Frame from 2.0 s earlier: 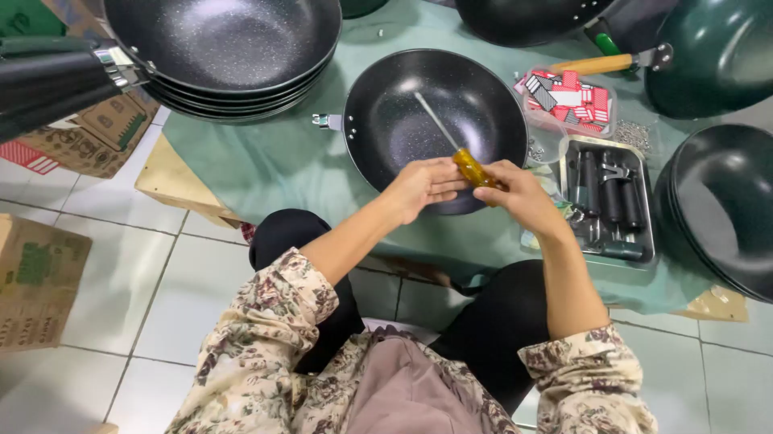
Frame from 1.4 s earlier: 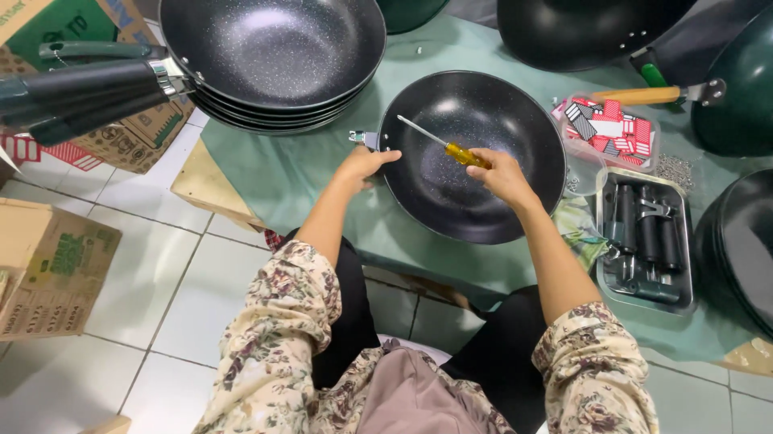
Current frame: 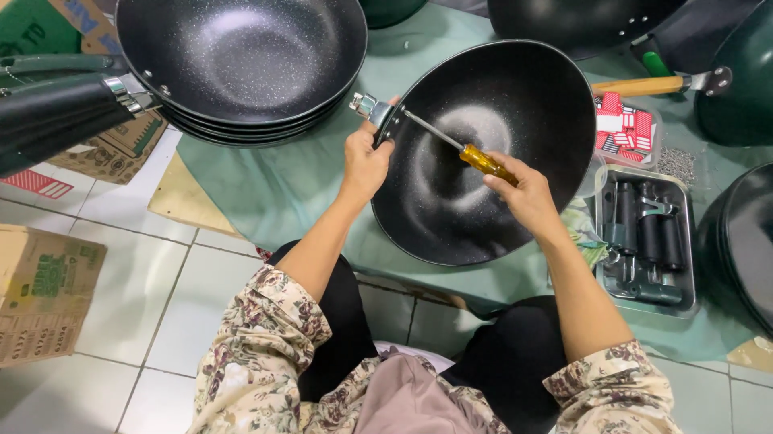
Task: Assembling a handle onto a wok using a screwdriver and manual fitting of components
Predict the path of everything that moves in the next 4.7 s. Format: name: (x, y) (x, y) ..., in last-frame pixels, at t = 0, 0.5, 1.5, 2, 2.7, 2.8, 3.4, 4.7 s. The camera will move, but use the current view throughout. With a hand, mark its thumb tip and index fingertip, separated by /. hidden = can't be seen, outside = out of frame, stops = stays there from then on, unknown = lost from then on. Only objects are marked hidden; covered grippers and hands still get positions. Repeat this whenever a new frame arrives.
black speckled wok with metal bracket: (482, 152) (483, 148) (475, 133) (473, 132) (471, 131) stops
yellow-handled screwdriver: (464, 149) (463, 148) (458, 138) (459, 134) stops
left hand: (390, 148)/(398, 110) (391, 148)/(397, 116) (380, 144)/(385, 101) (378, 143)/(383, 97) (378, 143)/(383, 100) (378, 143)/(383, 100) (378, 145)/(383, 106) (372, 147)/(376, 103)
right hand: (483, 180)/(487, 157) (484, 179)/(488, 154) (507, 159)/(506, 146) (511, 157)/(513, 131) (513, 153)/(513, 131) (515, 150)/(514, 133) (521, 146)/(519, 128) (517, 148)/(513, 134)

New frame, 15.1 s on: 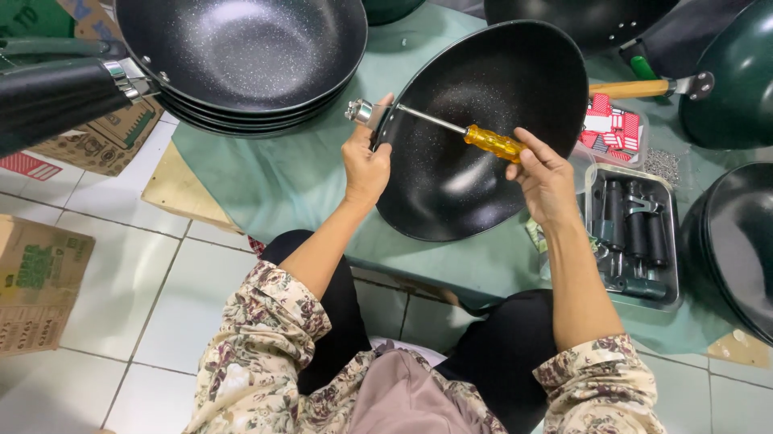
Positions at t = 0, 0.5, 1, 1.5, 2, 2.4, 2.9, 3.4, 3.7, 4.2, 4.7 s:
right hand: (523, 151)/(523, 129) (525, 147)/(520, 128) (523, 149)/(517, 133) (521, 148)/(515, 130) (528, 144)/(516, 132) (518, 153)/(520, 130) (514, 151)/(512, 130) (524, 146)/(511, 137) (525, 142)/(501, 152) (509, 153)/(504, 134) (516, 147)/(504, 138)

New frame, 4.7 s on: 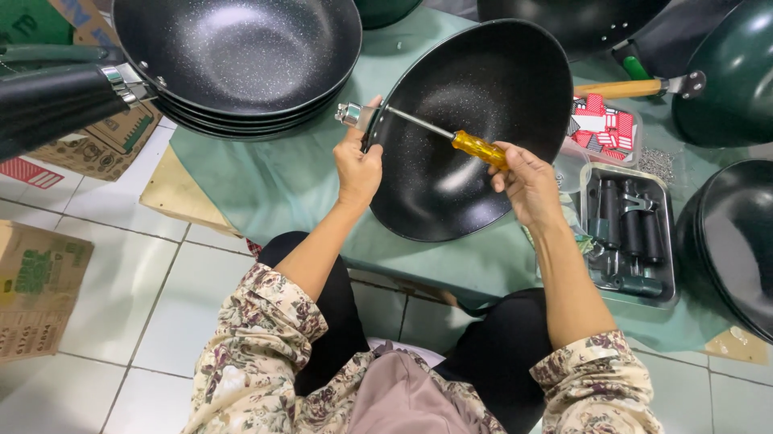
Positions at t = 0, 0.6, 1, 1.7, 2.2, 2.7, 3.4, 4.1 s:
right hand: (512, 149)/(500, 139) (515, 152)/(501, 147) (514, 153)/(500, 148) (505, 166)/(502, 141) (508, 154)/(498, 142) stops

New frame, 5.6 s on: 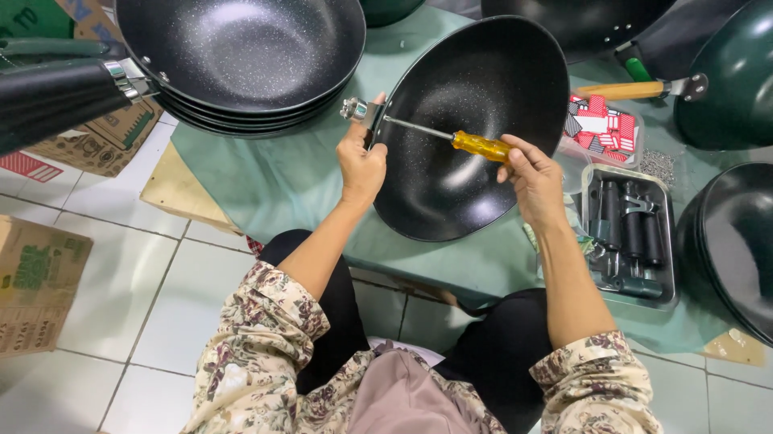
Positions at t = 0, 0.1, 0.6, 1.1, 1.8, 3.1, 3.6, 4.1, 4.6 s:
black speckled wok with metal bracket: (471, 127) (470, 127) (474, 129) (490, 127) (495, 124) (492, 121) (488, 120) stops
left hand: (379, 152)/(385, 105) (378, 151)/(384, 103) (379, 153)/(385, 102) (387, 142)/(399, 95) (388, 139)/(397, 93) (385, 141)/(393, 98) (386, 142)/(393, 98) (386, 144)/(393, 101) (384, 145)/(387, 95)
right hand: (512, 150)/(508, 134) (513, 148)/(506, 135) (514, 149)/(506, 133) (532, 138)/(519, 128) (525, 140)/(516, 129) (527, 135)/(516, 129) (521, 146)/(518, 130) (527, 136)/(517, 130) (522, 141)/(516, 125)

